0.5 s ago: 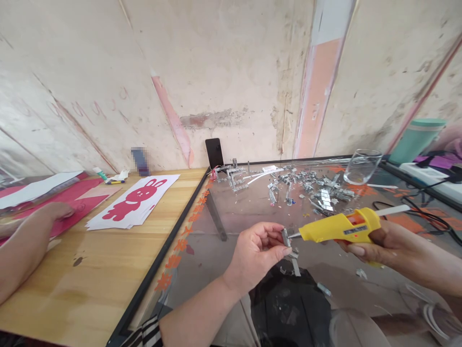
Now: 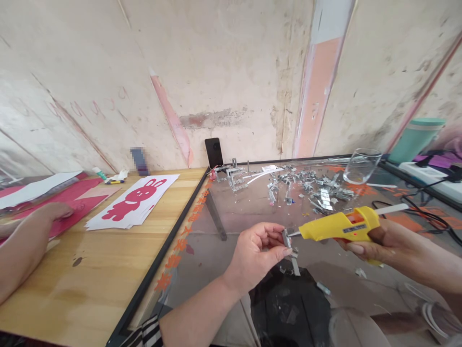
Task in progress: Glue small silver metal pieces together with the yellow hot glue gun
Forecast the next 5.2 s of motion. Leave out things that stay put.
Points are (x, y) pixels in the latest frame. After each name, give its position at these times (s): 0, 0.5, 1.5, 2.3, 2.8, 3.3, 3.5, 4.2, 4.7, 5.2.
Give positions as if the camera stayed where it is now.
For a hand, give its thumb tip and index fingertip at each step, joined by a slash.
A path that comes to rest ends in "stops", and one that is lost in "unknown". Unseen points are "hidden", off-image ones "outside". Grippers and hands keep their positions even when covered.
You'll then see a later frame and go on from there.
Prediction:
yellow hot glue gun: (345, 227) (360, 217) (387, 198) (365, 212) (368, 218) stops
silver metal block: (287, 239) (286, 238) (288, 240) (288, 267) (280, 266) (287, 277) (288, 277) stops
silver metal strip: (295, 267) (295, 267) (295, 267) (295, 267) (295, 267) (298, 276) stops
left hand: (295, 252)/(285, 232) (294, 251)/(285, 232) (292, 253)/(286, 236) (288, 283)/(288, 261) (283, 281)/(285, 264) (288, 289)/(289, 274) (291, 291)/(290, 274) (293, 289)/(293, 277) stops

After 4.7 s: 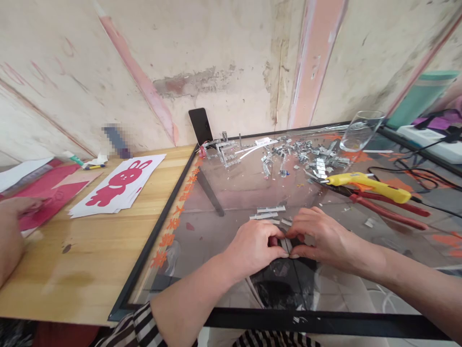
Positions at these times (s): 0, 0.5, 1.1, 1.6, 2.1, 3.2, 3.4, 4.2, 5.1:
yellow hot glue gun: (365, 183) (365, 183) (365, 183) (365, 183) (365, 183) (356, 179) (357, 177) (365, 182) (365, 182)
short silver metal piece: (317, 250) (317, 250) (317, 250) (317, 250) (317, 250) (317, 250) (317, 250) (317, 250) (303, 246)
left hand: (287, 255)/(287, 247) (288, 257)/(288, 245) (285, 253)/(287, 244) (284, 252)/(285, 244) (286, 252)/(286, 248) (287, 255)/(285, 245) (290, 256)/(286, 246) (294, 264)/(285, 251) (291, 264)/(286, 250)
right hand: (289, 252)/(290, 243) (294, 256)/(292, 241) (294, 246)/(292, 240) (294, 248)/(293, 242) (291, 248)/(293, 244) (358, 179)/(356, 183) (363, 184)/(360, 190) unknown

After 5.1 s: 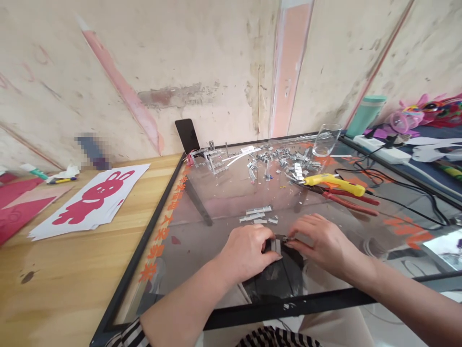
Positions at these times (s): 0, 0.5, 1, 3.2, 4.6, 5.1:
short silver metal piece: (287, 240) (285, 249) (285, 248) (299, 246) stops
silver metal strip: hidden hidden hidden hidden (315, 171) (282, 125)
right hand: (289, 240)/(292, 242) (290, 250)/(288, 246) (289, 249)/(286, 245) unknown

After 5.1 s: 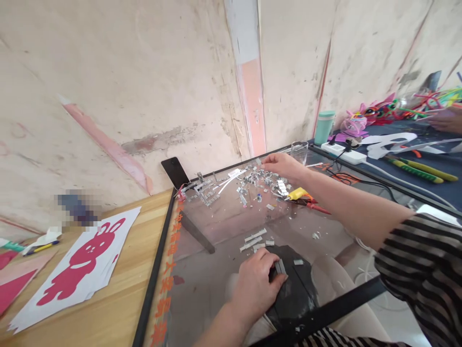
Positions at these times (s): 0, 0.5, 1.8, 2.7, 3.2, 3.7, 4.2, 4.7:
yellow hot glue gun: (300, 194) (300, 194) (300, 194) (300, 194) (300, 194) (308, 191) (306, 186) (309, 146)
silver metal block: (278, 267) (276, 268) (276, 267) (276, 266) (275, 266) (275, 257) (266, 247) (258, 240)
silver metal strip: (282, 266) (281, 266) (279, 265) (279, 264) (279, 264) (278, 256) hidden hidden
silver metal strip: (258, 162) (291, 239) (284, 263) (283, 263) (285, 257) (285, 250) stops
left hand: (281, 277)/(281, 266) (281, 275)/(280, 265) (283, 273)/(279, 265) (280, 271)/(279, 264) (279, 273)/(278, 266) (280, 264)/(275, 254) (269, 251)/(264, 243) (258, 242)/(253, 233)
right hand: (261, 169)/(266, 169) (297, 243)/(300, 249) (290, 265)/(287, 260) (291, 265)/(284, 260) (292, 260)/(285, 255) (316, 195)/(312, 192) (311, 194)/(313, 192) (304, 171)/(302, 168)

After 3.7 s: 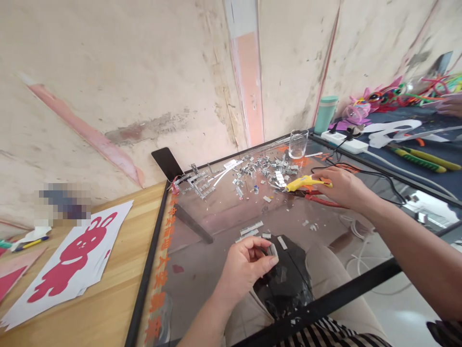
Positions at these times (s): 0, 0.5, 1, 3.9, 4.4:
yellow hot glue gun: (308, 182) (306, 177) (317, 127) (283, 205) (284, 204)
silver metal block: (271, 252) (263, 242) (254, 235) (247, 235) (247, 235)
silver metal strip: (275, 251) hidden hidden (249, 233) (249, 233)
left hand: (277, 259)/(271, 249) (265, 247)/(260, 237) (253, 237)/(248, 228) (253, 245)/(246, 227) (254, 246)/(248, 228)
right hand: (315, 186)/(311, 183) (310, 185)/(312, 183) (304, 161)/(302, 158) (298, 220)/(298, 221) (298, 219)/(298, 220)

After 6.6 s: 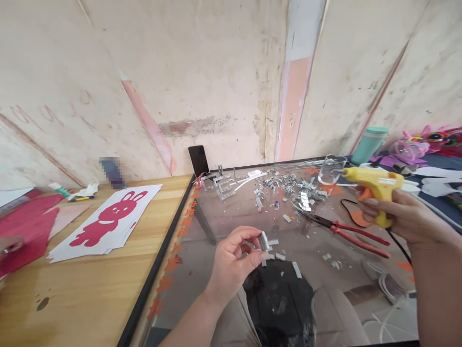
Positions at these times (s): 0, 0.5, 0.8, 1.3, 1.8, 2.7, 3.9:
yellow hot glue gun: (375, 183) (346, 208) (337, 214) (343, 215) stops
silver metal block: (262, 242) (268, 251) (283, 274) (283, 280) stops
silver metal strip: (266, 241) (271, 250) (288, 274) (288, 279) stops
silver metal strip: (297, 270) (297, 270) (297, 270) (298, 268) (294, 277) stops
left hand: (265, 254)/(261, 235) (270, 268)/(266, 244) (286, 287)/(289, 269) (284, 290)/(289, 276) (285, 288)/(288, 275) (287, 287)/(290, 279) (287, 288)/(288, 279)
right hand: (363, 198)/(362, 198) (338, 210)/(360, 224) (336, 215)/(353, 222) (304, 272)/(297, 265) (298, 280)/(292, 274) stops

